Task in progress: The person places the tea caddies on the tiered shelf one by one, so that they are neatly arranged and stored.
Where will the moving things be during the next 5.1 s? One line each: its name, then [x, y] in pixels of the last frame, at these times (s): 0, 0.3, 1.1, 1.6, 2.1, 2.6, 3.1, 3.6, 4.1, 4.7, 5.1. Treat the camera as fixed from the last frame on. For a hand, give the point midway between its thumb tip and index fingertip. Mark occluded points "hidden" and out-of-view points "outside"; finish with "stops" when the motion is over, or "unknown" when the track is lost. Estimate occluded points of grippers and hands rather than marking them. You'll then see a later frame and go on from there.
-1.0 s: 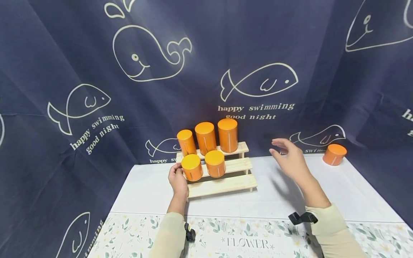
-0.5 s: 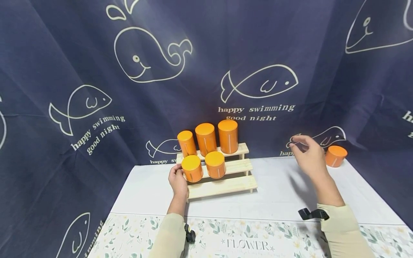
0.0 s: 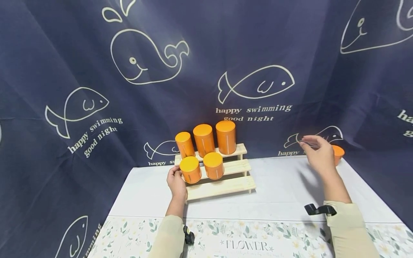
short orange tea caddy: [338, 154] [338, 154] [332, 154] [332, 154] [330, 155] [325, 152] [312, 147] [303, 146] [296, 148] [283, 150] [273, 151]
right hand: [309, 140] [320, 140] [336, 150] [337, 152] [336, 154] [335, 146] [323, 141] [310, 141] [301, 143] [290, 144] [279, 145]

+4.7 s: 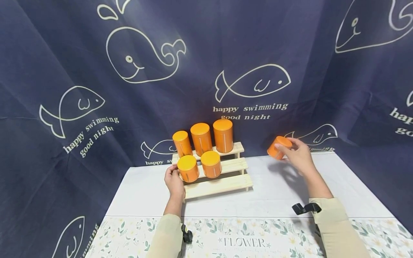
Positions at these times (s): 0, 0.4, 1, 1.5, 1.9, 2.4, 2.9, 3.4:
short orange tea caddy: [279, 148] [270, 149] [254, 154] [240, 158] [233, 159] stops
right hand: [286, 142] [276, 143] [258, 148] [244, 153] [237, 156] [235, 158] [237, 162] unknown

